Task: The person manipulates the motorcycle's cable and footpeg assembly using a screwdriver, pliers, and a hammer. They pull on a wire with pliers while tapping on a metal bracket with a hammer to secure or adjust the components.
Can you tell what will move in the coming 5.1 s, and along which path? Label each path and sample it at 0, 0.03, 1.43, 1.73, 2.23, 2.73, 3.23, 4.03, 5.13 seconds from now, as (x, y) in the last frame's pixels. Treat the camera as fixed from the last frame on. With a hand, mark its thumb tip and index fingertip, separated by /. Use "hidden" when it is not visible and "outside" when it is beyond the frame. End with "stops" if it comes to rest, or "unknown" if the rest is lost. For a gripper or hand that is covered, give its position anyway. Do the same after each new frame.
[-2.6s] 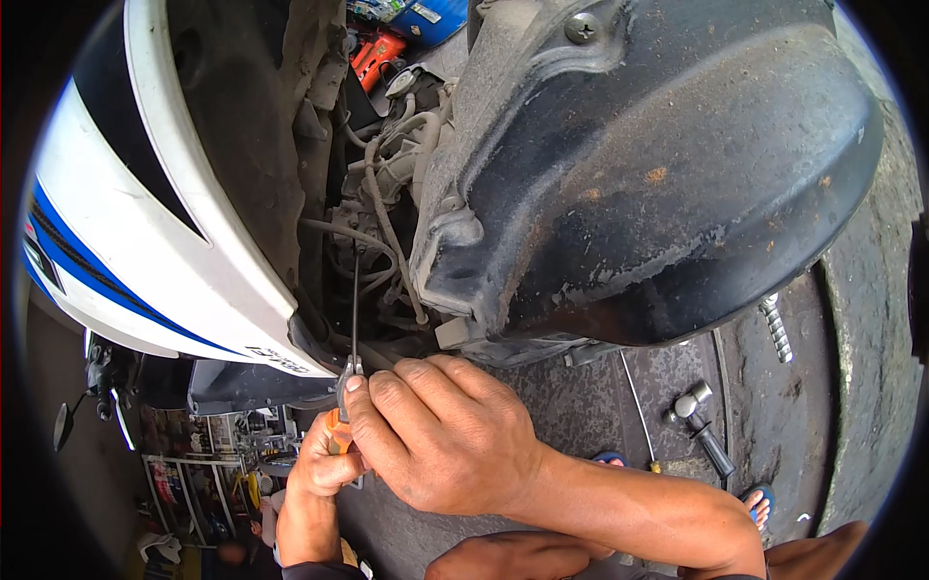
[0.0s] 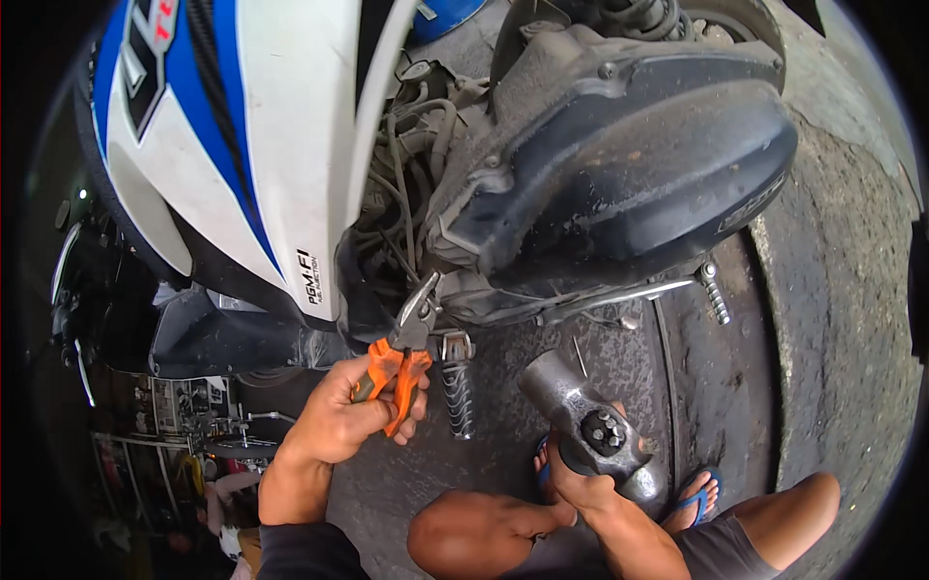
orange-handled pliers: (401, 352) (400, 351) (369, 336) (364, 342) (360, 348) (356, 353) stops
black-handled ball-peen hammer: (597, 435) (591, 433) (641, 394) stops
thin steel rod tool: (402, 267) (402, 265) (371, 246) (375, 255) (377, 256) (371, 260) stops
left hand: (387, 412)/(423, 379) (386, 411)/(423, 378) (365, 402)/(392, 363) (351, 407)/(387, 366) (344, 411)/(384, 367) (352, 409)/(381, 369) (346, 412)/(378, 370) (348, 411)/(379, 374) (344, 410)/(372, 376)
right hand: (537, 439)/(563, 417) (538, 442)/(561, 421) (420, 335)/(434, 293) (402, 335)/(410, 291) (395, 346)/(403, 301) stops

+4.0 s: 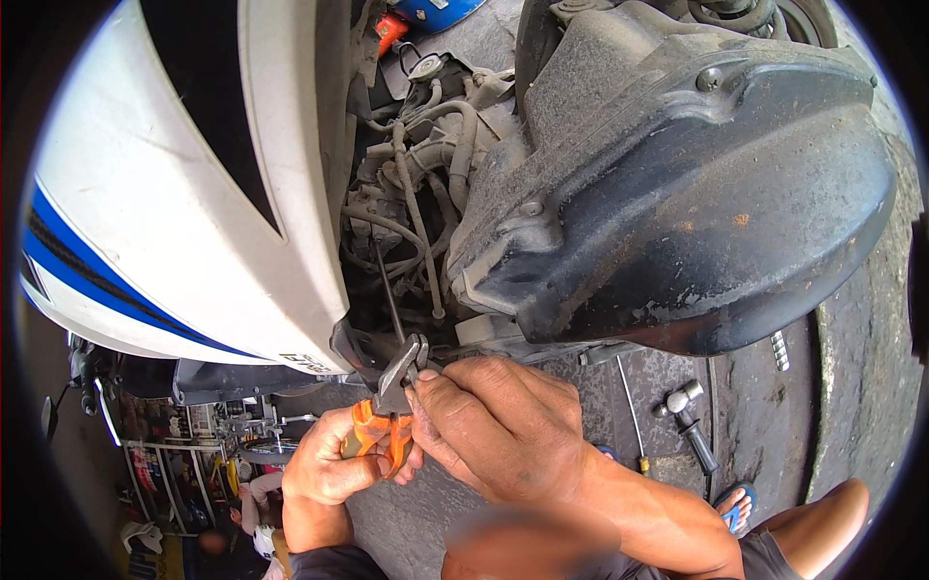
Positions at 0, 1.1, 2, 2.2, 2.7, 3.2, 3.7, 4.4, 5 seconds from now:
orange-handled pliers: (386, 410) (383, 410) (383, 390) (383, 392) (395, 385) (414, 400) (384, 387) (396, 387) (388, 400)
black-handled ball-peen hammer: (691, 426) (691, 426) (691, 417) (685, 418) (591, 479) (641, 465) (678, 439) (698, 427) (698, 427)
thin steel rod tool: (393, 310) (392, 310) (399, 305) (404, 313) (415, 314) (426, 314) (397, 298) (413, 301) (411, 313)
left hand: (382, 468)/(413, 428) (377, 468)/(406, 432) (368, 443)/(401, 409) (366, 446)/(403, 411) (377, 437)/(415, 408) (398, 458)/(433, 432) (375, 442)/(405, 412) (382, 438)/(411, 410) (377, 449)/(406, 418)
right hand: (430, 425)/(430, 378) (427, 420)/(430, 378) (689, 444)/(709, 425) (679, 439)/(694, 430) (536, 462)/(564, 447) (611, 480)/(626, 470) (672, 464)/(689, 454) (471, 401)/(481, 365) (440, 387)/(448, 367)

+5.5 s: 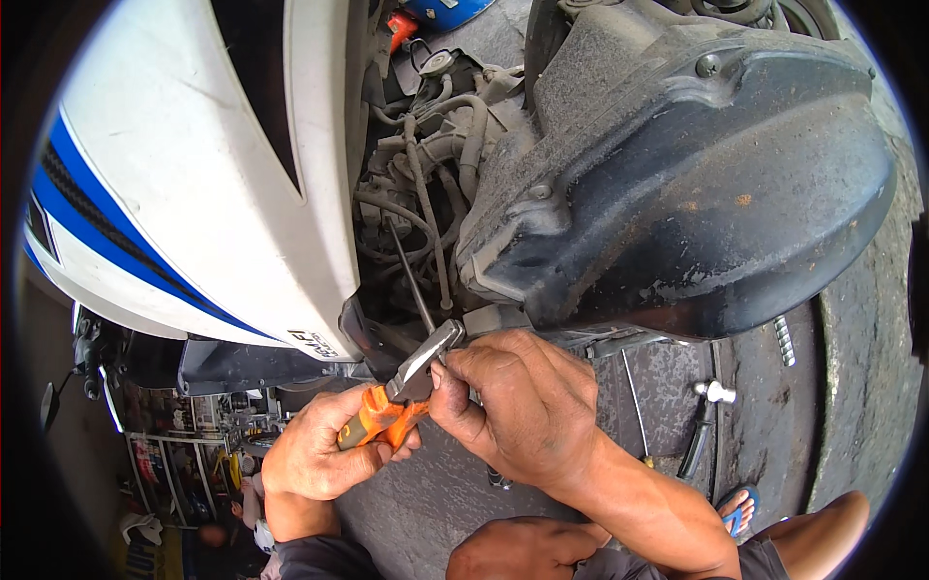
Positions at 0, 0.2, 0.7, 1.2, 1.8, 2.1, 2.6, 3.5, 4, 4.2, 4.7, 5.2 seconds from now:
orange-handled pliers: (395, 397) (394, 397) (389, 405) (390, 408) (401, 407) (395, 402) (393, 395) (376, 389) (385, 381) (390, 380) (397, 374) (416, 398)
black-handled ball-peen hammer: (704, 423) (704, 423) (704, 423) (704, 423) (704, 423) (704, 423) (704, 423) (704, 423) (705, 416) (713, 408) (569, 419) (658, 463)
thin steel rod tool: (418, 297) (419, 297) (413, 304) (409, 306) (409, 312) (406, 310) (410, 305) (396, 296) (405, 299) (417, 299) (424, 303) (432, 306)
left hand: (385, 450)/(412, 412) (385, 451)/(411, 412) (380, 466)/(408, 418) (377, 477)/(413, 422) (396, 465)/(422, 416) (392, 458)/(417, 410) (389, 443)/(414, 411) (360, 433)/(397, 395) (371, 420)/(404, 389) (376, 418)/(408, 389) (387, 409)/(416, 394) (403, 436)/(432, 411)
right hand: (438, 372)/(459, 361) (435, 370)/(458, 359) (434, 371)/(452, 361) (425, 382)/(444, 366) (433, 408)/(439, 370) (434, 408)/(438, 363) (432, 405)/(443, 359) (422, 396)/(427, 355) (679, 445)/(711, 427) (697, 422)/(709, 428) (570, 418)/(569, 408) (622, 457)/(654, 443)

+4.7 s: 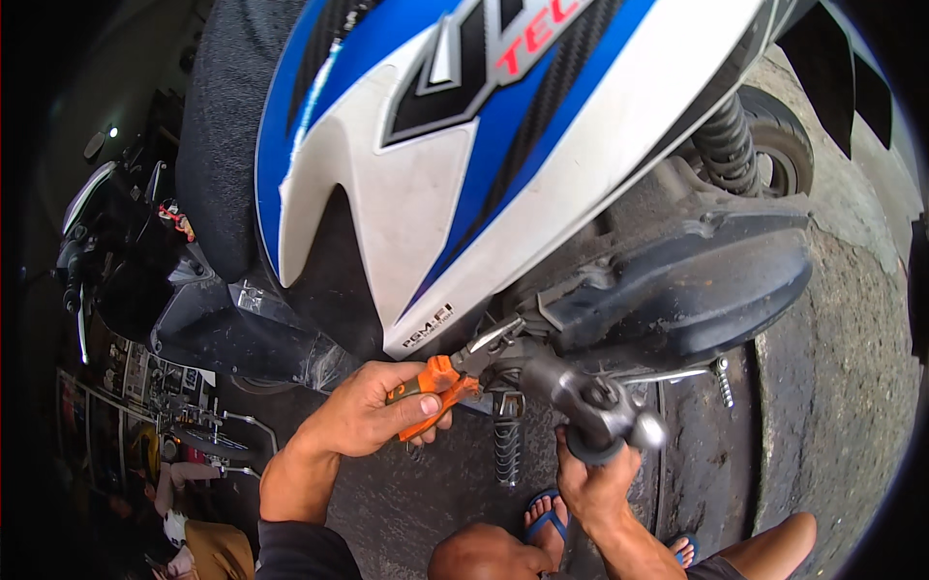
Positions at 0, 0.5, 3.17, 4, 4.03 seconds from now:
orange-handled pliers: (450, 373) (464, 395) (457, 380) (467, 401) (463, 401)
black-handled ball-peen hammer: (592, 413) (638, 457) (591, 423) (639, 481) (641, 480)
left hand: (442, 398)/(456, 394) (455, 422)/(468, 410) (442, 408)/(462, 394) (462, 435)/(468, 415) (459, 434)/(465, 414)
right hand: (568, 433)/(571, 425) (605, 470)/(633, 456) (551, 463)/(580, 434) (634, 501)/(650, 492) (635, 502)/(652, 491)

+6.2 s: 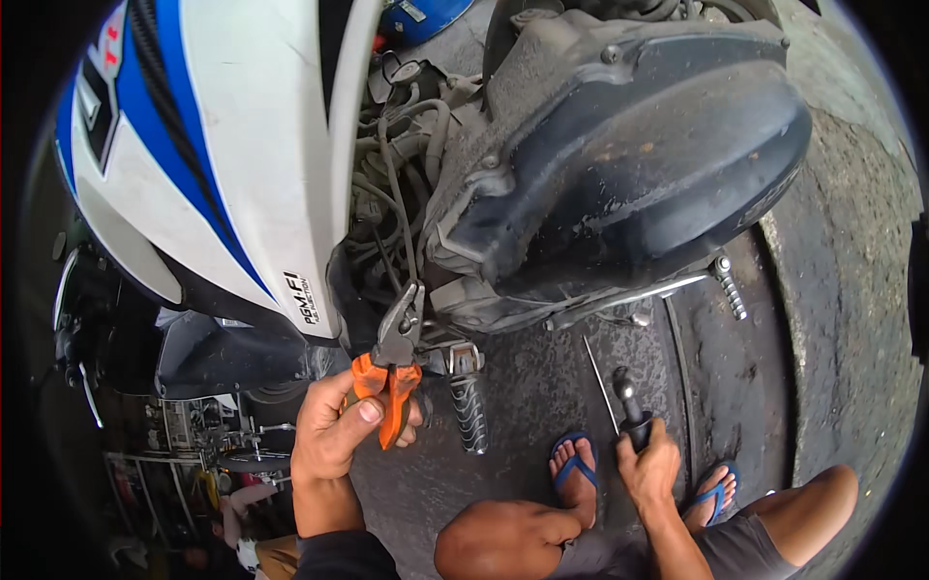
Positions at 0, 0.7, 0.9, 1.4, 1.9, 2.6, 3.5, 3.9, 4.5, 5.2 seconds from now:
orange-handled pliers: (389, 365) (372, 358) (371, 357) (372, 361) (370, 359) (380, 350) (382, 515) (352, 537) (444, 485) (508, 439)
black-handled ball-peen hammer: (633, 412) (660, 403) (660, 401) (662, 403) (661, 402) (572, 386) (676, 404) (663, 396) (667, 408) (667, 408)
long yellow-and-black screwdriver: (608, 402) (608, 402) (608, 402) (608, 402) (608, 402) (608, 402) (608, 402) (608, 402) (608, 408) (604, 428)
thin steel rod tool: (392, 277) (372, 279) (371, 278) (373, 281) (370, 278) hidden (387, 425) (373, 467) (500, 389) hidden
left hand: (376, 407)/(405, 378) (362, 400)/(389, 368) (361, 402)/(388, 370) (361, 404)/(390, 375) (360, 404)/(389, 371) (362, 386)/(396, 361) (380, 536)/(401, 510) (350, 545)/(379, 538) (461, 425)/(482, 422) (504, 439)/(498, 441)
right hand: (629, 439)/(646, 434) (658, 428)/(675, 417) (657, 429)/(673, 418) (658, 429)/(676, 415) (658, 429)/(675, 417) (562, 438)/(576, 412) (667, 430)/(687, 414) (622, 434)/(637, 415) (611, 426)/(617, 425) (614, 459)/(625, 451)

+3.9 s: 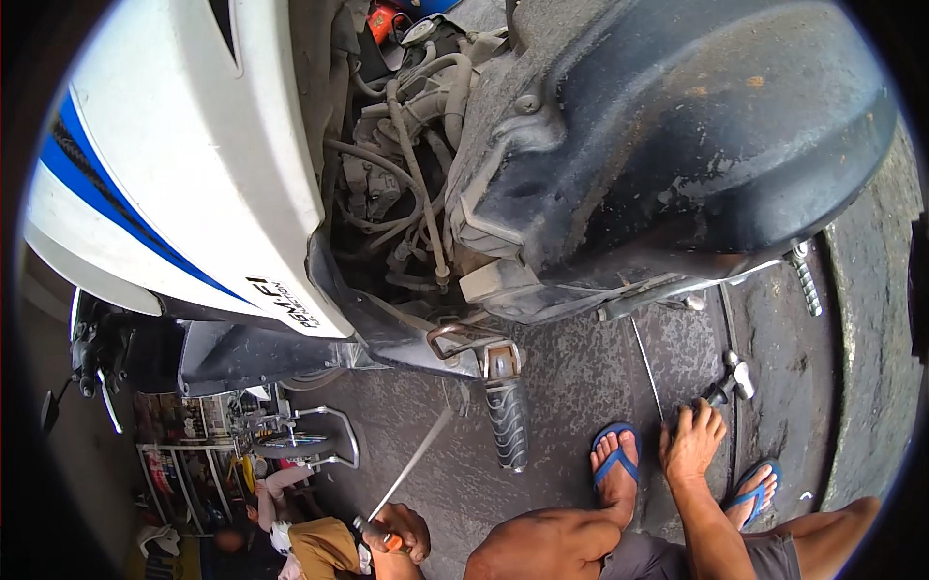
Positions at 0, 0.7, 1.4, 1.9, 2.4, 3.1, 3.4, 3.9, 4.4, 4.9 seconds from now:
orange-handled pliers: (383, 538) (484, 482) (555, 429) (550, 418) stops
long yellow-and-black screwdriver: (655, 394) (660, 398) (655, 420) (563, 455) (499, 402) (480, 369) (480, 367) (474, 371) (476, 366) (475, 361)
thin steel rod tool: (409, 464) (548, 374) hidden hidden (547, 379) stops
left hand: (381, 544)/(412, 538) (506, 412)/(529, 410) (551, 430)/(544, 431) (496, 387)/(513, 394) (472, 349)/(500, 365) (474, 353)/(503, 359) (472, 354)/(503, 362) (466, 350)/(497, 373) (480, 360)/(501, 385) (484, 357)/(505, 374)
right hand: (674, 429)/(691, 409) (662, 417)/(668, 416) (663, 454)/(675, 445) (630, 545)/(627, 517) (556, 516)/(560, 463) (532, 483)/(539, 434) (531, 488)/(543, 432) (560, 463)/(537, 459) (537, 468)/(569, 458) (539, 458)/(534, 462)

